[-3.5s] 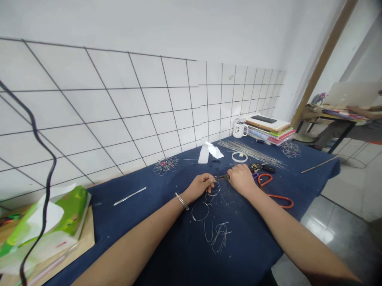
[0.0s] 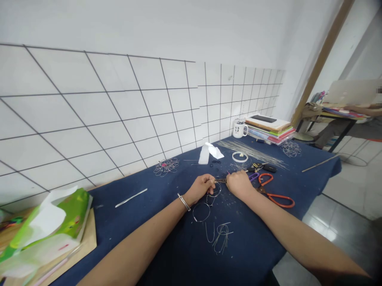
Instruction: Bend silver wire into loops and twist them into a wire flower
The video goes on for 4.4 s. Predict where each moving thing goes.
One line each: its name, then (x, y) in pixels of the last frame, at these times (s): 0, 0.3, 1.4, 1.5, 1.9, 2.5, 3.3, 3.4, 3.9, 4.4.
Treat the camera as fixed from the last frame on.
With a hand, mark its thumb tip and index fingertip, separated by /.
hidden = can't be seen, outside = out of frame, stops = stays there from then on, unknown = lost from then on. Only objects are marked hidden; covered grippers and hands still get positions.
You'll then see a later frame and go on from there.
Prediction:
right hand: (229, 180)/(231, 182) (228, 180)/(231, 182) (227, 181)/(231, 182) (226, 181)/(231, 180) (231, 177)/(233, 176) (226, 183)/(221, 179) (224, 188)/(223, 186) stops

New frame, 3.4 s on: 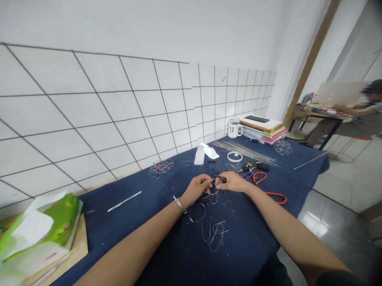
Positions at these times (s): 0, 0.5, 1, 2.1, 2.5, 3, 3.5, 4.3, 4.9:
right hand: (219, 188)/(218, 186) (221, 189)/(219, 185) (220, 188)/(219, 184) (228, 180)/(227, 178) (228, 178)/(227, 177) (226, 177)/(227, 177) (226, 178)/(227, 178) (225, 180)/(227, 177) (226, 176)/(227, 177)

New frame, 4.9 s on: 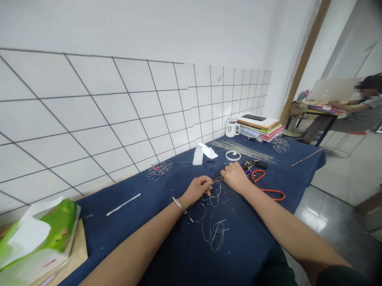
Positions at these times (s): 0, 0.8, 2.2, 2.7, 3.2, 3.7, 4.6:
small dark metal pliers: (220, 178) (220, 179) (219, 179) (224, 170) (221, 177) (225, 174) (225, 173)
right hand: (225, 175)/(226, 176) (224, 175)/(226, 176) (224, 177)/(225, 178) (225, 174)/(227, 174) (222, 184)/(215, 180) (220, 183)/(217, 180) (221, 184)/(218, 182)

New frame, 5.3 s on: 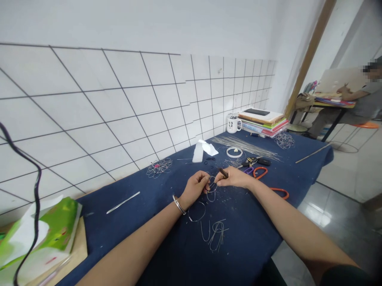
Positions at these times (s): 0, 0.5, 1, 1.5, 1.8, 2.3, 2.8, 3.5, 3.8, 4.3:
small dark metal pliers: (224, 173) (219, 178) (218, 175) (218, 175) (219, 174) (217, 179) (217, 176) (221, 172) (221, 172) (224, 169)
left hand: (208, 177)/(210, 180) (208, 176)/(209, 179) (206, 175)/(208, 177) (206, 175)/(208, 177) (206, 174)/(207, 176) (207, 176)/(207, 177) (207, 176)/(207, 175) (209, 181)/(208, 168) (210, 181)/(212, 179) (205, 175)/(207, 177)
right hand: (220, 185)/(217, 183) (218, 181)/(215, 179) (216, 179)/(214, 177) (216, 179)/(214, 177) (216, 178)/(215, 176) (216, 181)/(211, 178) (215, 181)/(213, 178) (215, 178)/(213, 177) (215, 179)/(212, 177) (218, 175)/(215, 176)

